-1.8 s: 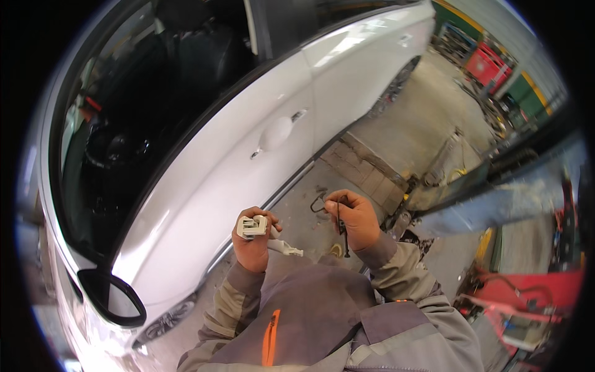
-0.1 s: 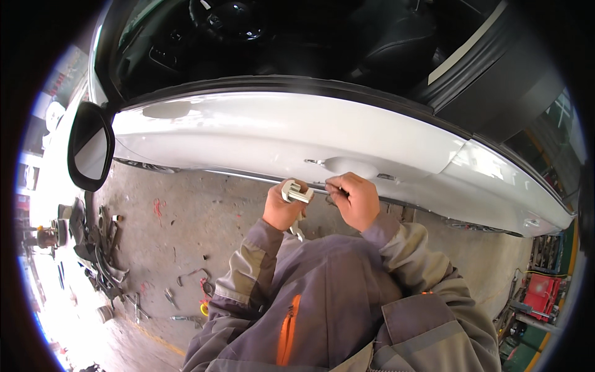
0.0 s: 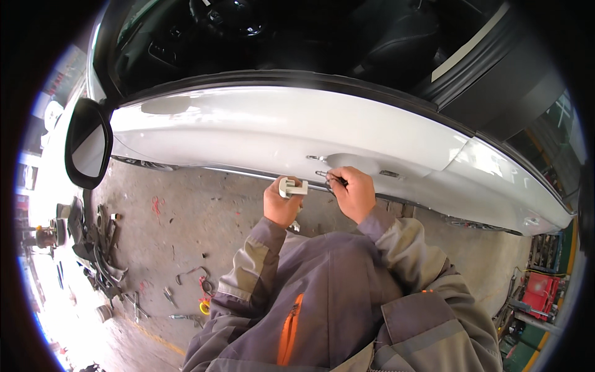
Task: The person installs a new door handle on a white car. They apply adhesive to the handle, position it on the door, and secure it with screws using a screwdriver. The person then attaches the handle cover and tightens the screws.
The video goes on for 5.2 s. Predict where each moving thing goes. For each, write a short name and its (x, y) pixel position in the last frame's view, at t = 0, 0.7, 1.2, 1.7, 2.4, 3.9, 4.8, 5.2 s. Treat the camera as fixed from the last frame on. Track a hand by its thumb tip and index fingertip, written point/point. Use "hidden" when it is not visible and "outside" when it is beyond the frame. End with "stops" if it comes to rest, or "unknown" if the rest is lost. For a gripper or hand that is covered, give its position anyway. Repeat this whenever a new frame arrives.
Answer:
white car door handle: (293, 195) (307, 182) (307, 175) (301, 174) (300, 172) (299, 170) (305, 169) (307, 170)
small black rubber gasket: (323, 175) (319, 163) stops
long black rubber gasket: (330, 186) (324, 173) (322, 172) (322, 171) (321, 173) (323, 170) (324, 168) (328, 168)
small metal screwdriver tool: (341, 181) (333, 171) (330, 170) (330, 171) hidden (332, 169) stops
left hand: (302, 190)/(300, 186) (313, 168)/(309, 172) (314, 164)/(308, 166) (312, 162)/(304, 165) (310, 162)/(299, 166) (309, 159)/(299, 162) (315, 162)/(300, 164) (315, 164)/(301, 165)
right hand: (332, 179)/(331, 174) (323, 167)/(326, 163) (321, 166)/(325, 165) (321, 166)/(327, 165) (322, 168)/(325, 167) (323, 167)/(329, 165) stops

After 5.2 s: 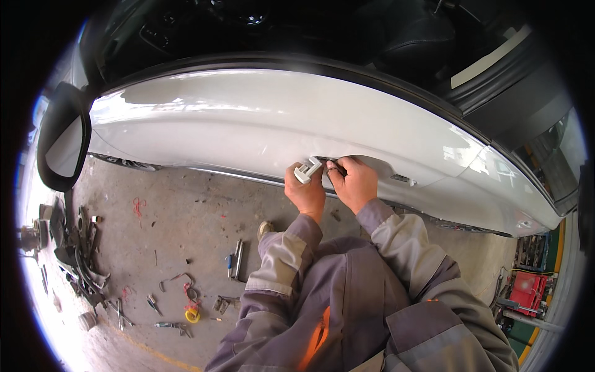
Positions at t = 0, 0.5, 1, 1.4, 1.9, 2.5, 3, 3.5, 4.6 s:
white car door handle: (308, 172) (303, 174) (302, 173) (302, 171) (301, 171) (289, 205) (287, 212) (284, 221) (374, 249)
long black rubber gasket: (334, 170) (333, 173) (332, 172) (334, 170) (333, 171) (330, 173) (332, 172) (330, 169) (391, 233)
small metal screwdriver tool: (342, 171) (342, 173) (341, 171) (343, 170) (341, 170) (340, 171) (342, 172) (340, 167) (399, 233)
left hand: (317, 165)/(302, 167) (318, 164)/(302, 168) (314, 163)/(300, 168) (316, 159)/(300, 164) (315, 161)/(298, 165) (303, 192)/(289, 196) (301, 199)/(288, 203) (299, 208)/(286, 209) (383, 248)/(380, 240)
right hand: (330, 165)/(338, 167) (332, 165)/(339, 166) (329, 164)/(338, 166) (329, 166)/(339, 166) (327, 168)/(340, 165) (324, 166)/(340, 167) (326, 167)/(339, 169) (327, 163)/(335, 164) (388, 237)/(382, 235)

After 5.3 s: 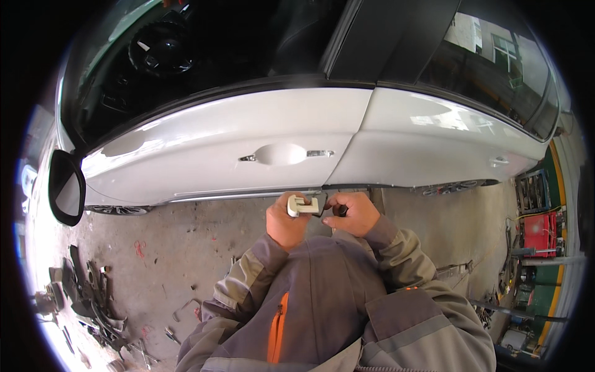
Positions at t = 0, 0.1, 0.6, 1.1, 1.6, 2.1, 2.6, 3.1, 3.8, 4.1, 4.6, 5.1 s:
white car door handle: (301, 207) (295, 192) (313, 187) (297, 209) (296, 183) (287, 175) (287, 169) (285, 168) (282, 166) (281, 168) stops
long black rubber gasket: (321, 205) (313, 179) (326, 176) (318, 164) (316, 159) (309, 163) (309, 162) (309, 163) (311, 163) (306, 169) (306, 169) (302, 174)
small metal screwdriver tool: (340, 210) (342, 198) (345, 176) (341, 172) (338, 169) (334, 168) (333, 171) (329, 171) (331, 172) hidden hidden hidden
left hand: (308, 208)/(304, 201) (309, 190)/(303, 187) (317, 188)/(310, 180) (289, 187)/(295, 188) (306, 174)/(305, 188) (305, 165)/(289, 180) (304, 164)/(286, 178) (300, 163)/(283, 176) (299, 161)/(280, 172) (298, 163)/(278, 174) stops
right hand: (327, 217)/(328, 209) (329, 206)/(327, 200) (333, 178)/(332, 171) (330, 167)/(327, 168) (327, 164)/(327, 161) (322, 164)/(321, 166) (320, 166)/(319, 167) (318, 168)/(319, 168) (323, 168)/(325, 169) (319, 178)/(322, 177) (317, 179)/(320, 179) (314, 189)/(318, 187)

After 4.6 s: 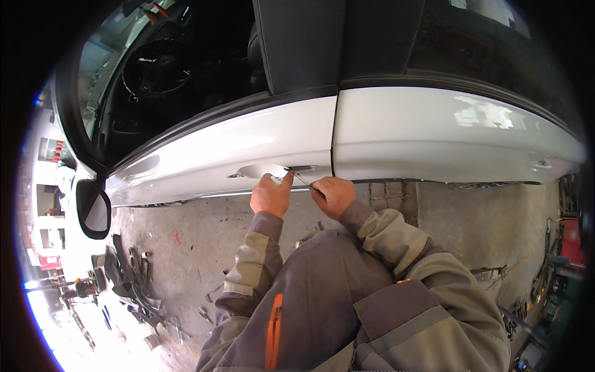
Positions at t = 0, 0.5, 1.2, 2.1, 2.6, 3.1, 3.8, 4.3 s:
white car door handle: (276, 178) (274, 177) (268, 178) (276, 175) (278, 173) (278, 173) (273, 171) (273, 160)
long black rubber gasket: (301, 179) (298, 183) (293, 186) (306, 169) (307, 167) (307, 167) (304, 166) (305, 158)
left hand: (292, 173)/(276, 182) (290, 174)/(274, 182) (287, 174)/(267, 181) (294, 172)/(270, 178) (297, 170)/(275, 176) (297, 171)/(273, 176) (293, 169)/(270, 172) (294, 162)/(272, 165)
right hand: (311, 190)/(315, 189) (308, 200)/(312, 199) (302, 204)/(307, 202) (319, 175)/(321, 174) (321, 172)/(327, 173) (322, 171)/(328, 172) (322, 170)/(326, 169) (322, 162)/(324, 160)

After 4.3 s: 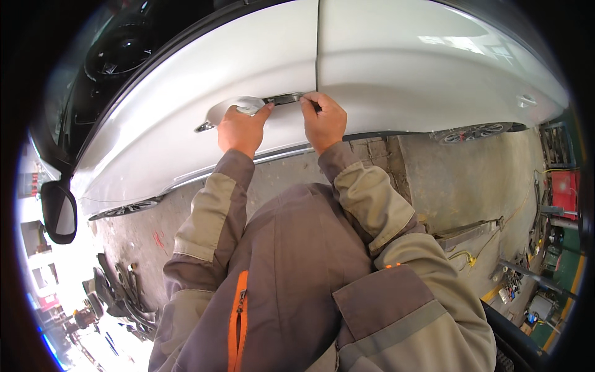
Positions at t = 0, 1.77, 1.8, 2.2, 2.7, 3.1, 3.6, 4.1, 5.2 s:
small metal screwdriver tool: (316, 106) (285, 143) (286, 143) (285, 135) (280, 128) (309, 121) (303, 113) (287, 127) (286, 128)
right hand: (304, 99)/(305, 98) (283, 104)/(279, 112) (283, 105)/(278, 113) (281, 106)/(276, 112) (280, 115)/(279, 119) (293, 119)/(304, 121) (285, 111)/(296, 122) (280, 111)/(288, 122) (276, 108)/(289, 128)

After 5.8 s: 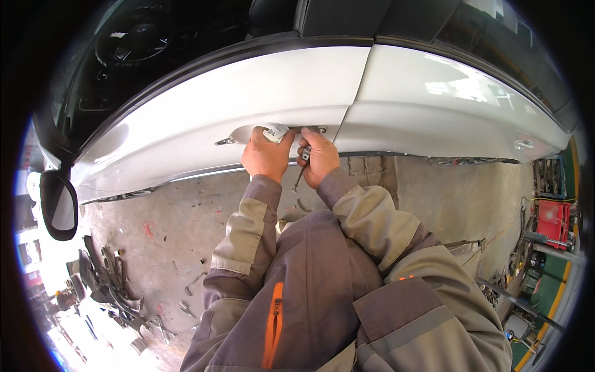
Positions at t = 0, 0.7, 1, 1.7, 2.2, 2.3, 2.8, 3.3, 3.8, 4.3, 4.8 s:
white car door handle: (275, 133) (275, 134) (274, 135) (274, 135) (270, 137) (269, 137) (261, 141) (263, 137) (267, 135) (271, 136) (277, 137)
small metal screwdriver tool: (302, 166) (300, 151) (306, 149) (323, 145) (335, 143) (334, 143) hidden hidden hidden hidden hidden
right hand: (306, 128)/(305, 134) (301, 138)/(295, 135) (306, 152)/(303, 135) (310, 158)/(302, 135) (325, 134)/(327, 136) (323, 134)/(327, 135) (319, 134)/(326, 140) (323, 133)/(328, 139) (322, 131)/(329, 136) (324, 130)/(333, 138) (327, 130)/(335, 133)

